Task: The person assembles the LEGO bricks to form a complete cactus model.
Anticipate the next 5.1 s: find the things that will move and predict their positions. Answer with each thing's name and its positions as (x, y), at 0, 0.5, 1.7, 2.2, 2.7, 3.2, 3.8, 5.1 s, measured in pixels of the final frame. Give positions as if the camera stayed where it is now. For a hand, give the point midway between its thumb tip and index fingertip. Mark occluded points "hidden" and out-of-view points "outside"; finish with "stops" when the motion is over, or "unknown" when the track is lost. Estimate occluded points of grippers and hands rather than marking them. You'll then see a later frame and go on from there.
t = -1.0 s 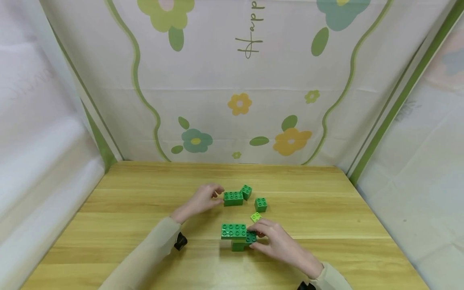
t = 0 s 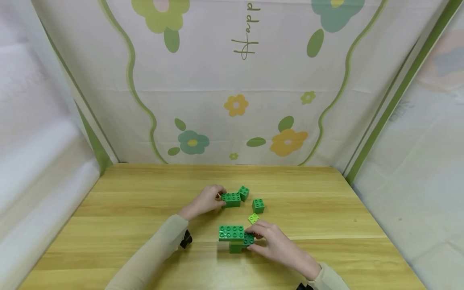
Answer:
green 2x2 brick: (226, 201) (224, 202) (224, 206) (224, 210) (222, 212) (221, 217) (219, 223) (219, 227)
left hand: (226, 200) (224, 200) (223, 207) (223, 210) (222, 213) (220, 218) (218, 222) (220, 228)

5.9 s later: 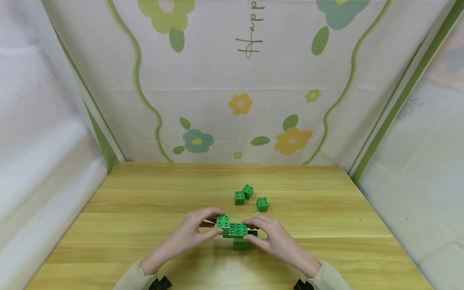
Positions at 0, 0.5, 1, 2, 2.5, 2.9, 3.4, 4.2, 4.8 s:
lime green 2x2 plate: (257, 214) (257, 214) (257, 214) (257, 214) (257, 214) (257, 214) (257, 214) (260, 222) (262, 226)
left hand: (225, 226) (225, 226) (225, 226) (227, 232) (235, 239) stops
right hand: (242, 233) (243, 234) (242, 234) (243, 234) (243, 234) (249, 228) (260, 222) (261, 224) (262, 230)

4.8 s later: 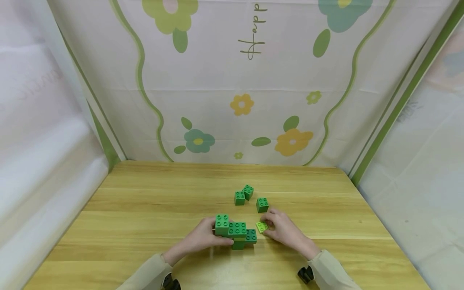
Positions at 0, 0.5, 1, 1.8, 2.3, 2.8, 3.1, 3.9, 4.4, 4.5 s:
right hand: (262, 230) (261, 231) (262, 230) (259, 230) (256, 234) stops

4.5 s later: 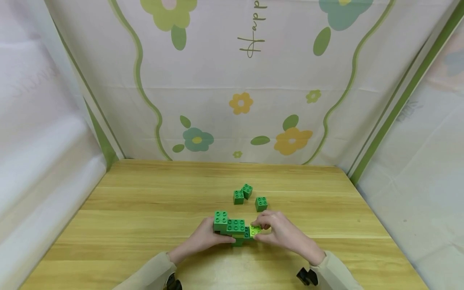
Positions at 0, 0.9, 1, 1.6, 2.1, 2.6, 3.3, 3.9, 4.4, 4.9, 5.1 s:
green 2x2 brick: (261, 204) (261, 204) (261, 204) (261, 204) (261, 204) (261, 204) (262, 207) (263, 209) (263, 211) stops
right hand: (253, 235) (252, 235) (253, 233) (262, 214) (265, 205) (265, 203) (264, 208) (266, 210) (266, 212) stops

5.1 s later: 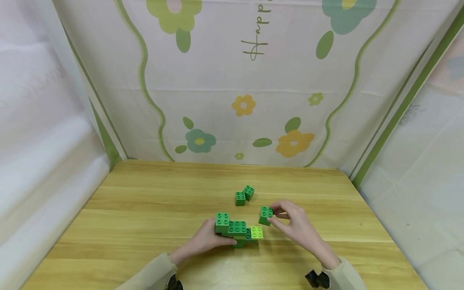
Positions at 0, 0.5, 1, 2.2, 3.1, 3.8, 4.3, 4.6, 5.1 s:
green 2x2 brick: (266, 215) (266, 221) (264, 225) (264, 228) stops
right hand: (269, 217) (270, 222) (268, 226) (267, 231) stops

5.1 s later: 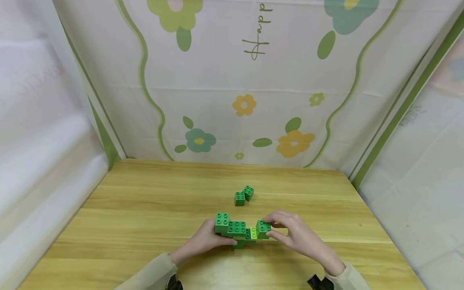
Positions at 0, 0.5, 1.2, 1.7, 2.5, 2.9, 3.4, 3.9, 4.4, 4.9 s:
left hand: (237, 237) (238, 237) (237, 238) (237, 238) (230, 238) (229, 236) stops
right hand: (265, 231) (264, 232) (264, 231) (266, 229) (264, 209) (259, 199) (254, 193) (250, 194) (251, 194) (257, 194)

